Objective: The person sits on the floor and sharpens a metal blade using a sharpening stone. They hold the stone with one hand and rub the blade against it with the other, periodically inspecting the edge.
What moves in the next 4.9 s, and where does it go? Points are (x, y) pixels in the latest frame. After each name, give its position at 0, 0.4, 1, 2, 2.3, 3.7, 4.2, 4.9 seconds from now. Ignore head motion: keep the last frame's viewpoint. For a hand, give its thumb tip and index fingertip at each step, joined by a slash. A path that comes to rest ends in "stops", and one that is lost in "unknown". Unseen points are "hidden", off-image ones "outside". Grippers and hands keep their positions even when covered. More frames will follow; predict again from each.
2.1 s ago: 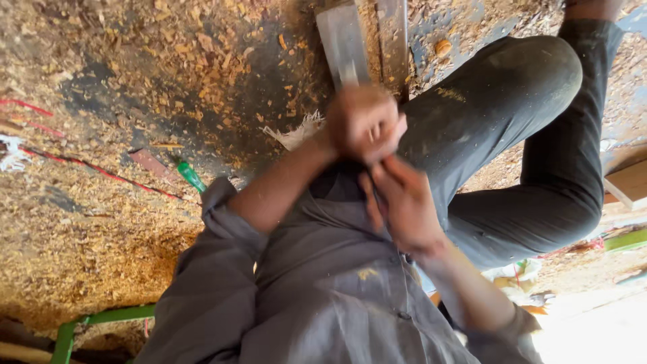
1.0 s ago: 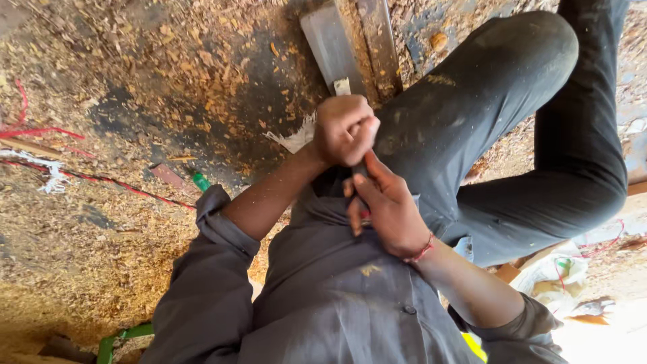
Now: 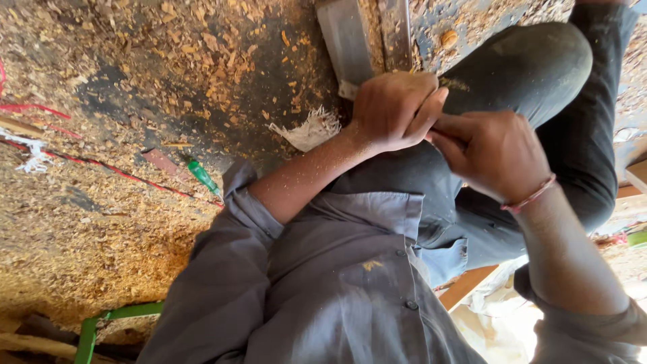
flat metal blade: (425, 119) (433, 120) (429, 111) (428, 126) (419, 122) (450, 121) (420, 124) (388, 132)
grey sharpening stone: (346, 45) (346, 45) (346, 45) (346, 45) (346, 45) (389, 75) (363, 108) (314, 94)
left hand: (446, 93)/(425, 100) (451, 87)/(431, 91) (464, 84)/(431, 88) (453, 108)/(432, 107) (435, 101)/(414, 104) (404, 80)/outside (364, 92)/(323, 30) (403, 103)/(386, 104)
right hand: (432, 138)/(433, 129) (436, 133)/(436, 119) (439, 133)/(437, 124) (424, 155)/(419, 146) (425, 154)/(418, 145) (440, 162)/(453, 131) (419, 162)/(431, 131) (392, 147)/(391, 134)

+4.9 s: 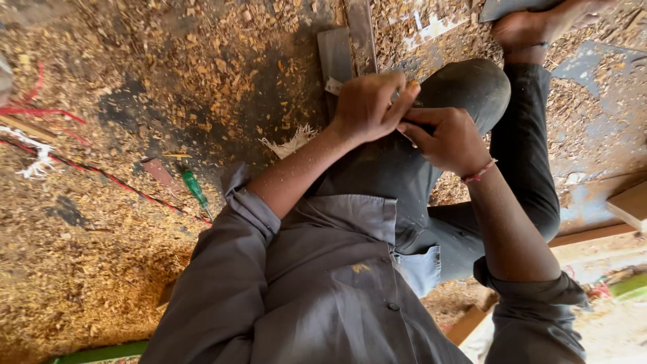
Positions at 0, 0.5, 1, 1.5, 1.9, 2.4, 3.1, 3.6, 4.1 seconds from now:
flat metal blade: (399, 116) (405, 101) (401, 116) (404, 118) (399, 121) (395, 115) (388, 113) (392, 108) (395, 86)
left hand: (414, 88)/(397, 92) (419, 64)/(405, 64) (406, 84)/(390, 92) (410, 89)/(394, 99) (402, 90)/(387, 100) (399, 86)/(387, 95) (393, 76)/(378, 87) (405, 84)/(378, 91) (417, 58)/(386, 55)
right hand: (404, 129)/(402, 118) (408, 114)/(408, 97) (404, 122)/(402, 108) (409, 126)/(406, 114) (406, 128)/(402, 119) (399, 121)/(397, 109) (395, 124)/(390, 108) (400, 118)/(397, 108) (400, 102)/(399, 94)

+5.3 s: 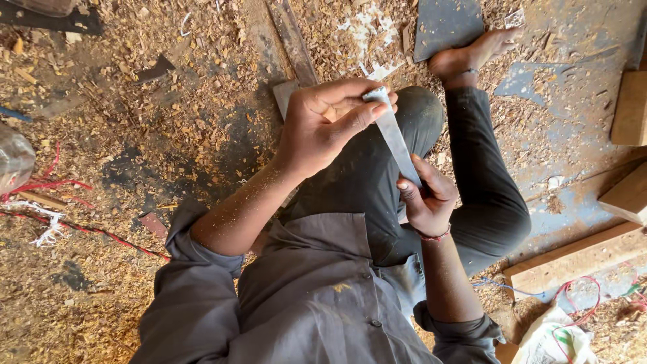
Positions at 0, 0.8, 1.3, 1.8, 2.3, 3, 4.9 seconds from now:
flat metal blade: (397, 145) (395, 131) (383, 164) (393, 183) (385, 140) (365, 137) (415, 157)
left hand: (374, 109)/(382, 84) (305, 70)/(303, 25) (343, 140)/(351, 112) (343, 167)/(360, 143) (340, 113)/(360, 112) (330, 79)/(341, 89) (366, 106)/(338, 64)
right hand: (397, 184)/(412, 157) (398, 180)/(415, 154) (398, 174)/(409, 160) (432, 166)/(438, 169) (421, 155)/(419, 149) (396, 190)/(397, 161) (402, 192)/(421, 172)

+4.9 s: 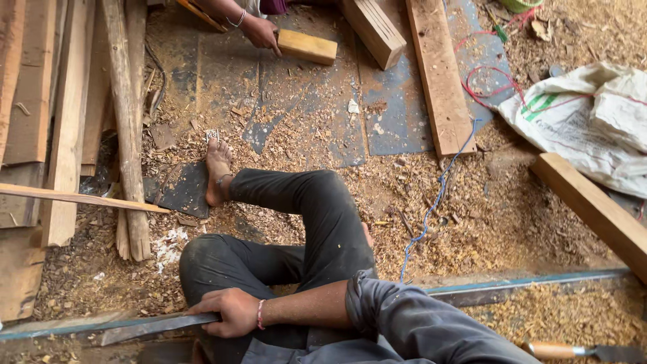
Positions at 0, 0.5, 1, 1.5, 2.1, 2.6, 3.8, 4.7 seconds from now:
flat metal blade: (167, 325) (214, 234) (382, 132) (315, 183) (309, 196) (287, 204) (309, 216) (301, 217)
grey sharpening stone: (167, 353) (133, 341) (105, 218) (228, 199) (266, 195) (259, 192) stops
left hand: (179, 328)/(133, 355) (139, 329)/(78, 362) (113, 223)/(76, 208) (244, 206)/(220, 188) (286, 215)/(266, 203) (272, 200)/(274, 199) (300, 219)/(294, 209) (305, 220)/(300, 207)
right hand: (208, 330)/(188, 315) (251, 256)/(242, 234) (373, 180)/(371, 172) (317, 204)/(321, 203) (311, 210)/(314, 206) (301, 214)/(293, 202) (303, 216)/(300, 216) (297, 217)/(297, 211)

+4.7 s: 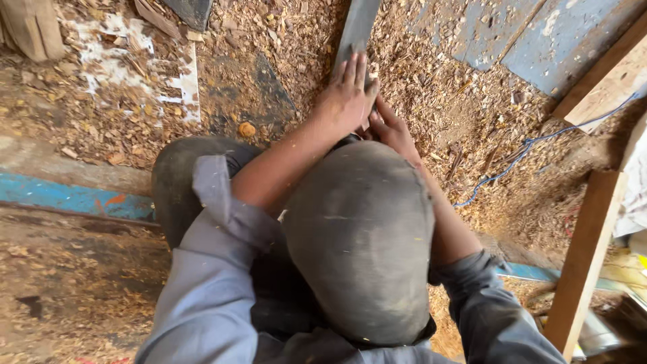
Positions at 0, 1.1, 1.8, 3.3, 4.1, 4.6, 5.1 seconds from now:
flat metal blade: (371, 101) (353, 92) (353, 74) (354, 99) (356, 50) stops
left hand: (372, 106)/(377, 70) (350, 91)/(353, 70) (356, 54)/(344, 31) (349, 104)/(356, 75) (354, 44)/(348, 22) (358, 37)/(348, 16) unknown
right hand: (370, 109)/(372, 85) (362, 101)/(359, 83) (356, 90)/(357, 73) (359, 108)/(359, 90) (360, 70)/(357, 49) (359, 77)/(360, 55) (359, 68)/(360, 48)

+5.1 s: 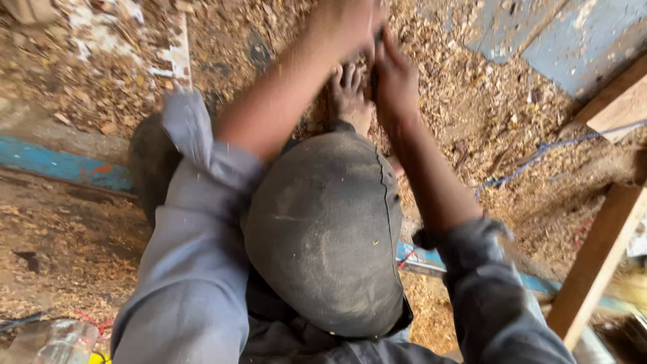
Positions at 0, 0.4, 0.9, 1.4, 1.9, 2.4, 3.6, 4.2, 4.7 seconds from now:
flat metal blade: (377, 35) (365, 40) (376, 39) (358, 52) (365, 71) (366, 81) (367, 27) (369, 58) (366, 76)
right hand: (378, 61)/(382, 37) (369, 61)/(367, 37) (381, 61)/(382, 41) (361, 67)/(362, 44) (366, 81)/(369, 62) (367, 94)/(371, 71) (371, 55)/(371, 28) (366, 68)/(355, 56) (366, 86)/(367, 60)

